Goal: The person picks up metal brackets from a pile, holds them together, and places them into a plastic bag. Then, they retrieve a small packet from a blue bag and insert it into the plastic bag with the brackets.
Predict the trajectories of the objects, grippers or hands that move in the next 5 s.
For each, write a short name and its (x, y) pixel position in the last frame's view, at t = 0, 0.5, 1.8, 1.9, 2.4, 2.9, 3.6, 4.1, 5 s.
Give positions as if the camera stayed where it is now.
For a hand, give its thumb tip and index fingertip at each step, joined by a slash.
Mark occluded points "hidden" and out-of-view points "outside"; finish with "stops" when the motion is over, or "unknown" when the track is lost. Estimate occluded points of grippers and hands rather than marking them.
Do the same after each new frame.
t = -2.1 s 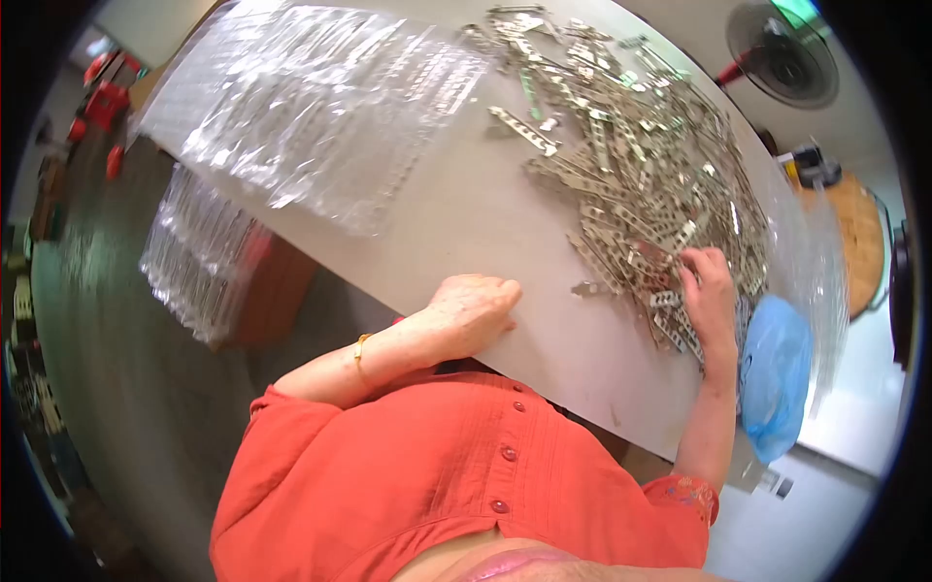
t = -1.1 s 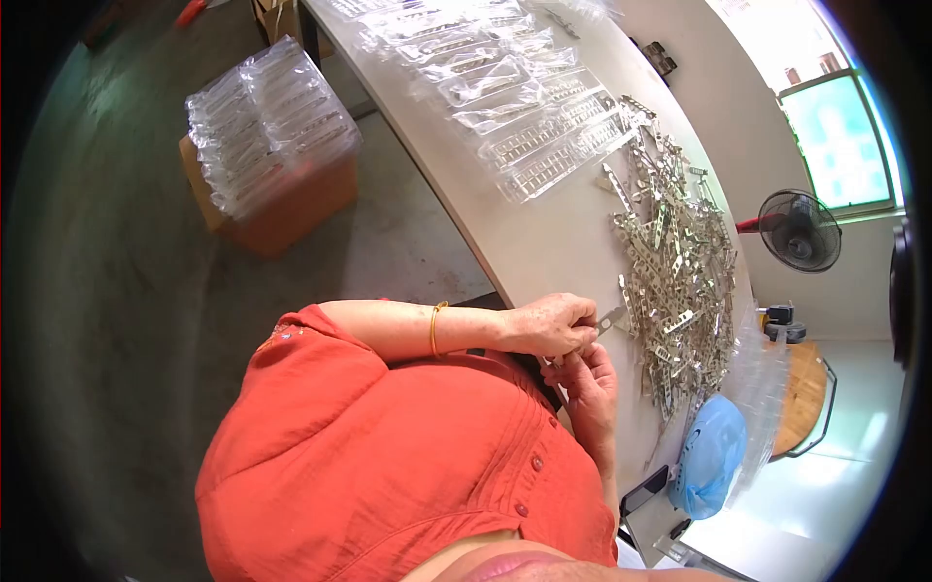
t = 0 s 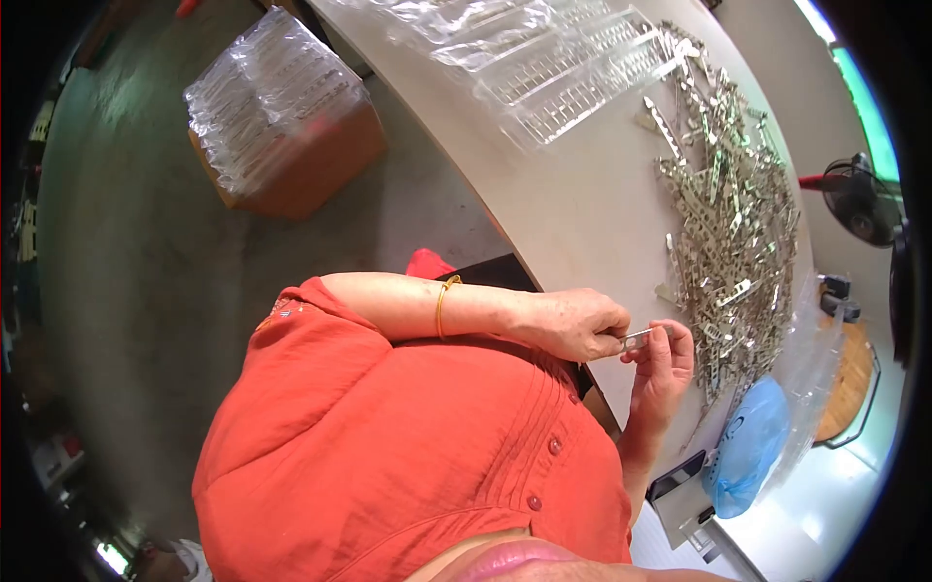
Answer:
perforated metal bracket with side tabs: (633, 340) (648, 334) (650, 294) (651, 292) (652, 282) (662, 296) (652, 275) (648, 266) (656, 249)
perforated metal bracket: hidden hidden (732, 263) (732, 263) (732, 263) (732, 263) (732, 263) (713, 272) (674, 289)
left hand: (624, 346)/(608, 345) (638, 337)/(627, 338) (651, 298)/(643, 305) (652, 298)/(644, 304) (651, 303)/(647, 305) (661, 290)/(661, 286) (656, 273)/(654, 274) (650, 267)/(650, 269) (666, 266)/(668, 271)
right hand: (663, 330)/(659, 325) (672, 325)/(668, 318) (657, 320)/(657, 303) (651, 323)/(653, 306) (642, 326)/(651, 316) (668, 324)/(658, 317) (688, 303)/(701, 299) (707, 243)/(715, 254) (696, 333)/(686, 327)

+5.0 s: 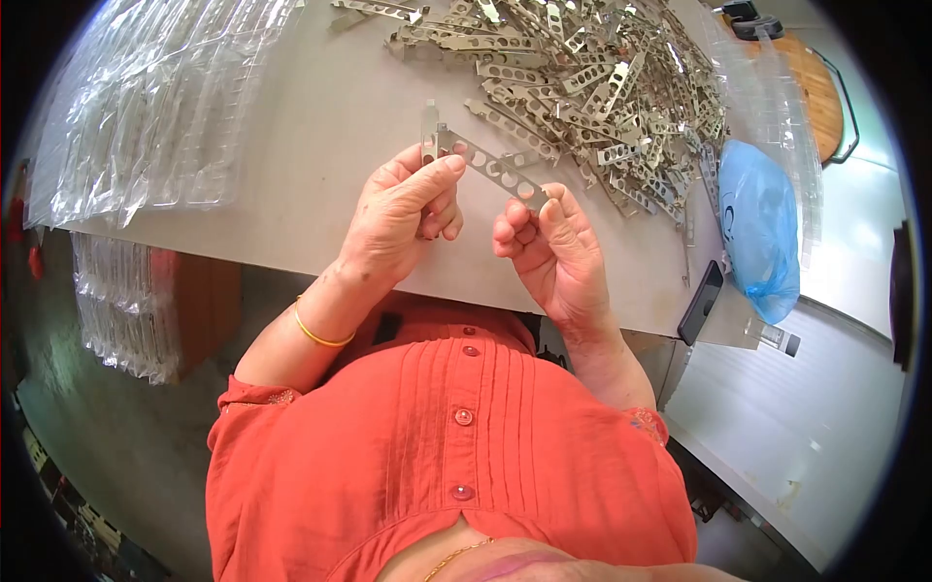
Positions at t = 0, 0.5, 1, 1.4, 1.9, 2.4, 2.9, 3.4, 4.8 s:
perforated metal bracket with side tabs: (430, 151) (449, 162) (442, 155) (442, 157) (447, 156) (453, 164) (471, 208) (492, 198) (470, 207)
perforated metal bracket: (495, 170) (480, 183) (475, 186) (475, 185) (483, 183) (499, 184) (490, 184) (484, 176) (498, 213)
left hand: (456, 158)/(470, 157) (480, 170)/(486, 176) (470, 169)/(473, 179) (468, 170)/(478, 177) (460, 164)/(478, 170) (449, 163)/(469, 175) (475, 185)/(494, 199) (491, 190)/(517, 194) (464, 178)/(480, 189)
right hand: (564, 200)/(544, 203) (485, 259)/(485, 248) (475, 219)/(481, 234) (470, 219)/(483, 235) (478, 216)/(488, 233) (492, 215)/(499, 232) (483, 223)/(487, 234) (496, 215)/(489, 208) (506, 214)/(511, 227)

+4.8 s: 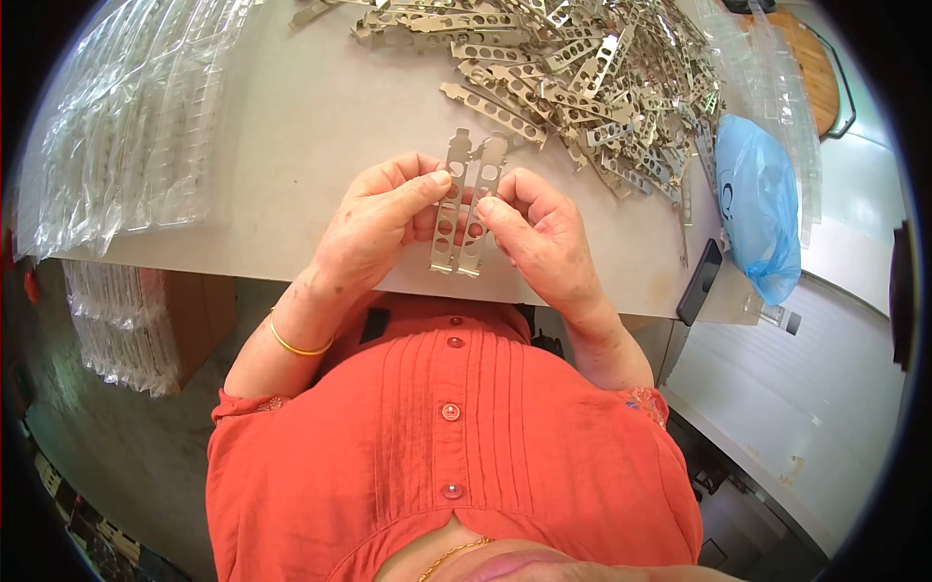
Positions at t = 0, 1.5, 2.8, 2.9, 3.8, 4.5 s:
perforated metal bracket with side tabs: (450, 201) (458, 208) (448, 198) (449, 197) (438, 209) (458, 233)
perforated metal bracket: (481, 205) (462, 209) (471, 202) (473, 201) (506, 207) (469, 235)
left hand: (442, 171)/(460, 180) (452, 185)/(466, 188) (444, 161)/(451, 171) (444, 159)/(451, 170) (436, 171)/(428, 175) (466, 201)/(473, 191)
right hand: (489, 206)/(496, 220) (484, 212)/(478, 220) (477, 201)/(482, 216) (478, 198)/(484, 214) (508, 201)/(514, 219) (475, 231)/(473, 242)

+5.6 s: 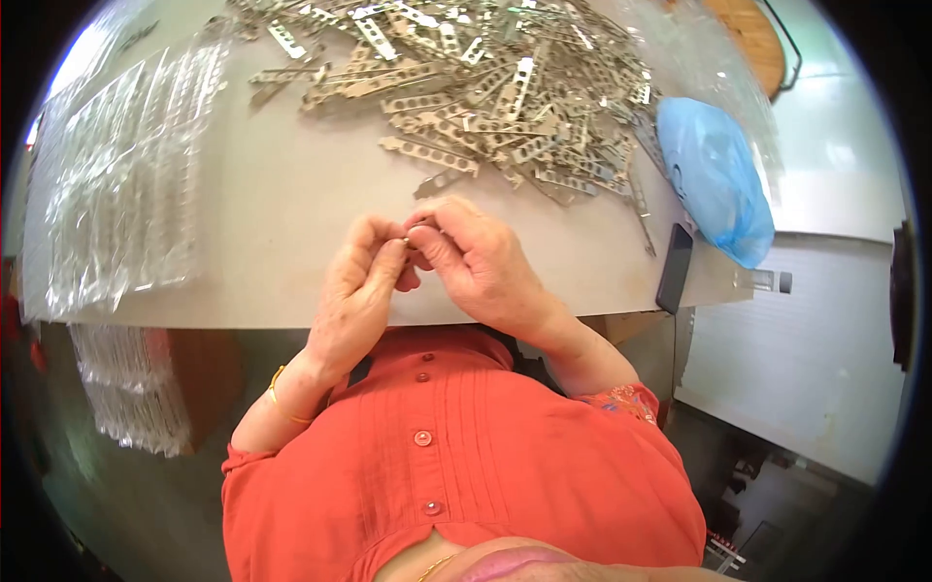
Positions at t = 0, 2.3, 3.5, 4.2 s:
perforated metal bracket with side tabs: (406, 243) (430, 248) (426, 253) (453, 297)
perforated metal bracket: (411, 243) (430, 248) (426, 253) (455, 298)
small clear plastic bag: hidden hidden (736, 210) (533, 310)
left hand: (404, 242)/(413, 241) (434, 249)/(438, 265) (430, 253)/(435, 268) (447, 280)/(475, 279)
right hand: (422, 237)/(423, 232) (717, 209)/(716, 204) (749, 212)/(747, 219) (599, 262)/(587, 258)

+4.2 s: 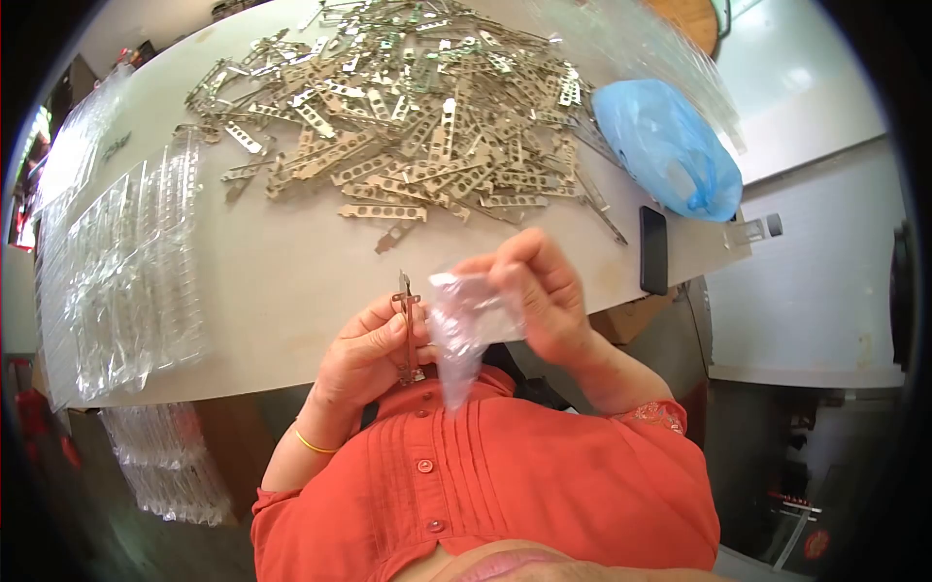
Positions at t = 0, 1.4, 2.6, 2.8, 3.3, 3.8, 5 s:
perforated metal bracket with side tabs: (409, 329) (349, 301) (368, 318) (366, 320) (351, 318) (332, 303) (350, 314)
perforated metal bracket: (411, 329) (349, 301) (368, 318) (366, 320) (351, 318) (332, 303) (350, 314)
small clear plastic bag: (469, 323) (400, 335) (398, 329) (399, 330) (388, 324) (381, 312) (379, 254)
blue plastic bag: (667, 147) (667, 147) (668, 137) (670, 137) (664, 144) (630, 158) (630, 158)
left hand: (400, 315)/(424, 309) (348, 305)/(359, 315) (371, 308)/(376, 322) (369, 310)/(376, 326) (350, 307)/(362, 322) (323, 298)/(344, 298) (350, 307)/(366, 309)
right hand: (518, 265)/(507, 265) (394, 294)/(384, 300) (707, 164)/(706, 145) (713, 133)/(719, 129) (680, 154)/(688, 148) (548, 230)/(539, 231) (387, 263)/(380, 267)

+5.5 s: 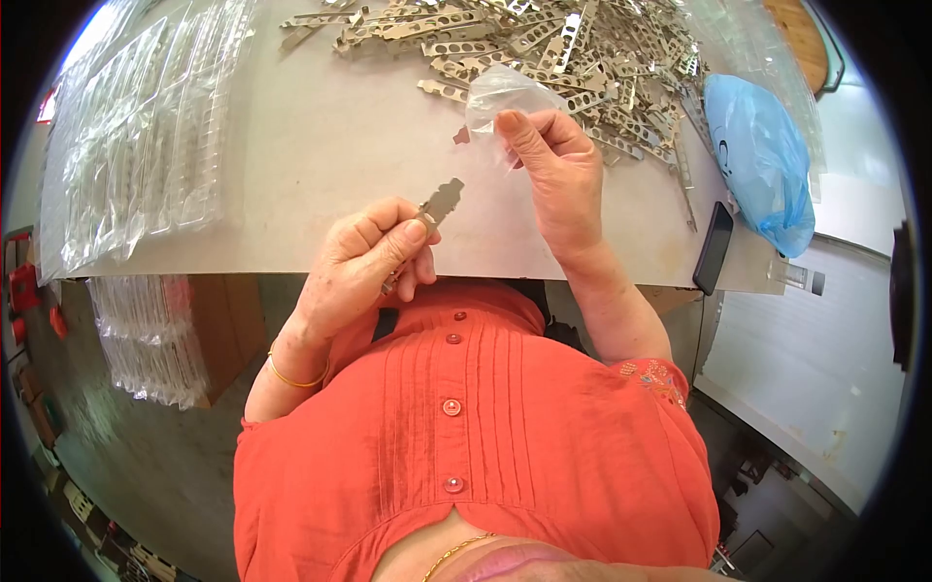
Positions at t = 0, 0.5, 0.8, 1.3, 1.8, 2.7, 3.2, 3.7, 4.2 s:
perforated metal bracket with side tabs: (419, 231) (409, 205) (410, 208) (400, 206) (398, 207) (398, 207) (395, 215) stops
perforated metal bracket: (419, 231) (409, 205) (410, 208) (400, 206) (398, 207) (398, 207) (395, 215) stops
small clear plastic bag: (508, 111) (492, 117) (485, 125) (466, 138) (475, 131) (466, 132) (459, 140) (463, 132) (459, 147)
left hand: (418, 220)/(433, 243) (412, 206)/(430, 194) (410, 207)/(426, 187) (401, 208)/(406, 166) (402, 206)/(413, 173) (402, 209)/(417, 177) (393, 213)/(411, 179) stops
right hand: (509, 123)/(511, 138) (489, 137)/(493, 148) (482, 140)/(482, 143) (454, 171)/(445, 157) (478, 149)/(460, 146) (459, 155)/(448, 175) (454, 154)/(460, 186) (458, 151)/(455, 172) (442, 170)/(460, 184)

